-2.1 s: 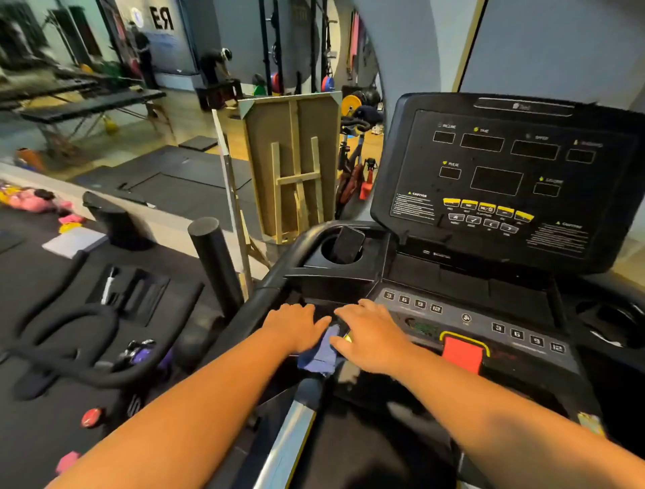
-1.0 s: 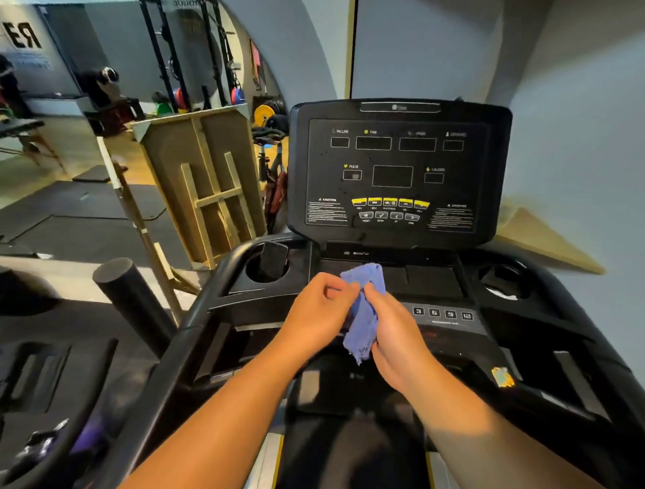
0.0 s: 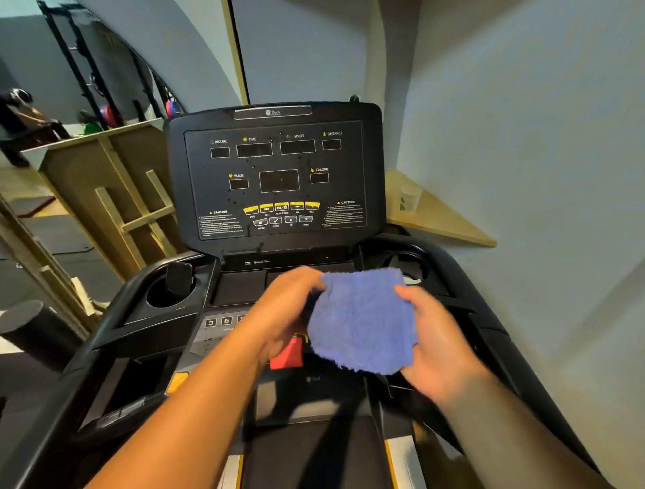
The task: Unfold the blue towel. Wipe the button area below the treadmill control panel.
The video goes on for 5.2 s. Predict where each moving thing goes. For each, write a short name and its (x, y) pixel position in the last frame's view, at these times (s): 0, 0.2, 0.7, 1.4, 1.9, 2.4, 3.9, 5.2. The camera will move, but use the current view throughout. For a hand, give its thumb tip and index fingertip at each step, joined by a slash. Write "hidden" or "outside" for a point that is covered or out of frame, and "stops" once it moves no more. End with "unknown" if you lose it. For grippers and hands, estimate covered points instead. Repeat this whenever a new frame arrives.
blue towel: (363, 321) (408, 258) (384, 330) (272, 325) (268, 322) (232, 331) (216, 366) (240, 337)
left hand: (326, 297)/(334, 293) (365, 225)/(389, 219) (305, 293)/(312, 288) (170, 358)/(184, 365) (169, 363)/(178, 381) (171, 368)/(169, 390) (166, 368)/(161, 394) (166, 369)/(165, 392)
right hand: (403, 289)/(363, 291) (504, 208)/(400, 226) (397, 315)/(376, 310) (247, 354)/(260, 312) (239, 355)/(255, 309) (210, 367)/(218, 323) (224, 407)/(201, 360) (239, 369)/(230, 328)

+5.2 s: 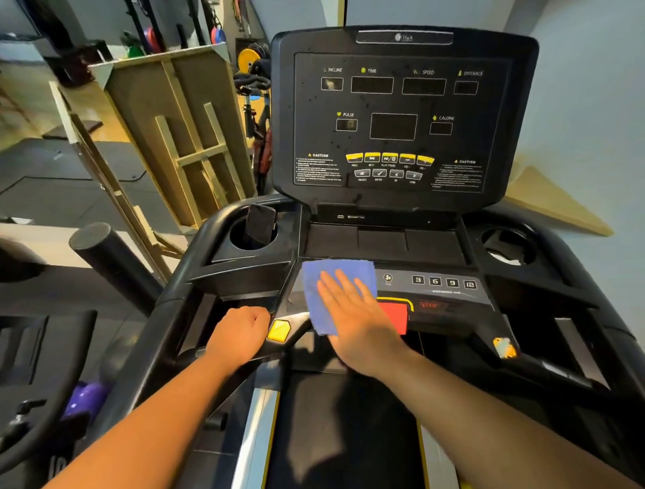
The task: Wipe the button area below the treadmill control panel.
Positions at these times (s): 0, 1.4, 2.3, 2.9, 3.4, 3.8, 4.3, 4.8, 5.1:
blue towel: (340, 293) (445, 302) (458, 305) (477, 309) (473, 298) (460, 296) (407, 285) (341, 288) (379, 286)
right hand: (337, 326)/(329, 283) (439, 340)/(432, 296) (450, 338)/(449, 297) (457, 345)/(473, 301) (459, 327)/(468, 295) (439, 329)/(454, 288) (383, 323)/(394, 284) (325, 325)/(331, 284) (369, 329)/(375, 283)

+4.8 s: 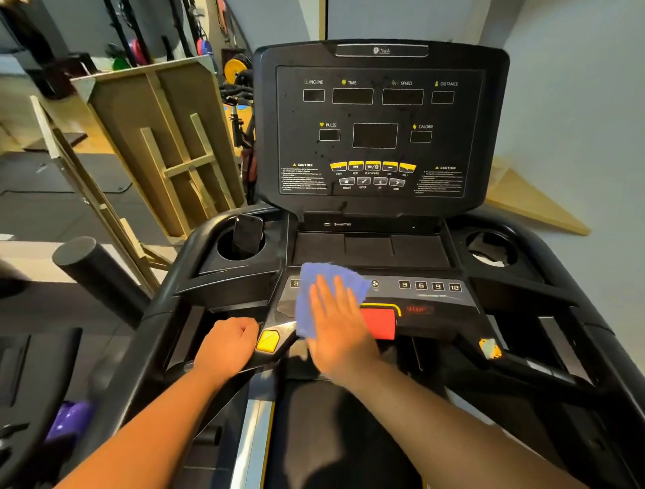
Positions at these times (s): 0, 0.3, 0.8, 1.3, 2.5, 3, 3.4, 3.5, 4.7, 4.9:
blue towel: (330, 295) (367, 292) (358, 287) (433, 294) (363, 299) (432, 293) (441, 300) (465, 299) (321, 309) (357, 301)
right hand: (314, 334)/(319, 292) (359, 335)/(363, 289) (346, 321)/(352, 280) (428, 330)/(428, 293) (349, 335)/(348, 298) (395, 314)/(417, 291) (434, 334)/(433, 297) (447, 333)/(461, 296) (322, 347)/(309, 307) (359, 344)/(350, 295)

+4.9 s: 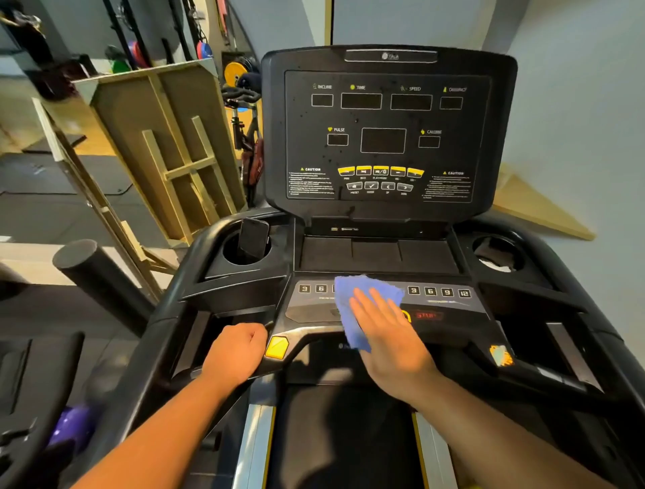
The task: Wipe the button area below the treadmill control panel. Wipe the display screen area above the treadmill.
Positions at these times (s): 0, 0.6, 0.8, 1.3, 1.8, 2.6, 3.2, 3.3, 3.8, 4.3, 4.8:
blue towel: (366, 307) (358, 297) (322, 320) (344, 310) (406, 291) (448, 298) (328, 322) (332, 315) (384, 223) (347, 85) (320, 69)
left hand: (256, 331)/(254, 353) (256, 331)/(253, 353) (259, 329)/(258, 350) (261, 325)/(262, 349) (257, 325)/(259, 349) (255, 328)/(255, 351) (263, 306)/(269, 310) (265, 283)/(269, 286) (280, 249)/(269, 261) (281, 240)/(274, 253) (279, 241)/(274, 251)
right hand: (367, 350)/(358, 301) (339, 337)/(337, 296) (328, 359)/(309, 314) (351, 349)/(332, 303) (376, 324)/(392, 291) (424, 333)/(435, 301) (334, 347)/(312, 320) (337, 331)/(321, 323) (399, 200)/(391, 207) (311, 114)/(336, 73) (291, 109)/(301, 59)

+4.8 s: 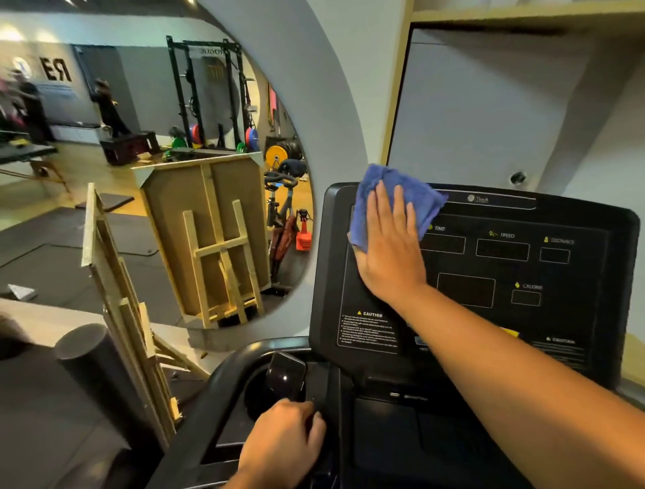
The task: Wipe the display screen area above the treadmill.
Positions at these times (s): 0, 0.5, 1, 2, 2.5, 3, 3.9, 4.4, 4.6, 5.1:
blue towel: (393, 206) (384, 210) (444, 216) (441, 359) (439, 376) (392, 350) (432, 251) (470, 224) (421, 223) (461, 250)
left hand: (322, 409)/(312, 415) (317, 412)/(304, 429) (316, 413)/(304, 434) (316, 418)/(307, 443) (317, 417)/(313, 445) (316, 418)/(307, 446) (317, 414)/(304, 440) (321, 412)/(308, 425) (322, 412)/(314, 426) (321, 413)/(313, 428)
right hand: (353, 242)/(372, 194) (351, 249)/(360, 199) (403, 251)/(420, 203) (453, 401)/(419, 367) (453, 417)/(418, 374) (394, 391)/(367, 355) (397, 288)/(407, 237) (430, 252)/(451, 213) (402, 261)/(397, 213) (435, 284)/(443, 235)

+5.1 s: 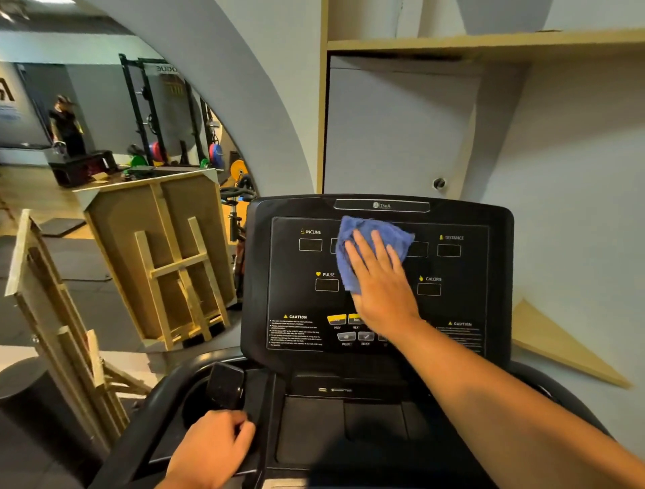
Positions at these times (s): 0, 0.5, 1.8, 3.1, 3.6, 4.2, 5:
blue towel: (372, 251) (381, 240) (464, 297) (428, 343) (366, 341) (316, 344) (293, 342)
left hand: (251, 416)/(246, 432) (250, 420)/(249, 436) (248, 424)/(253, 442) (248, 421)/(245, 450) (247, 416)/(240, 451) (248, 415)/(237, 450) (246, 415)/(230, 451)
right hand: (354, 284)/(354, 239) (363, 272)/(365, 229) (427, 322)/(446, 285) (429, 376)/(409, 336) (380, 377)/(350, 347) (326, 384)/(297, 359) (303, 380)/(275, 358)

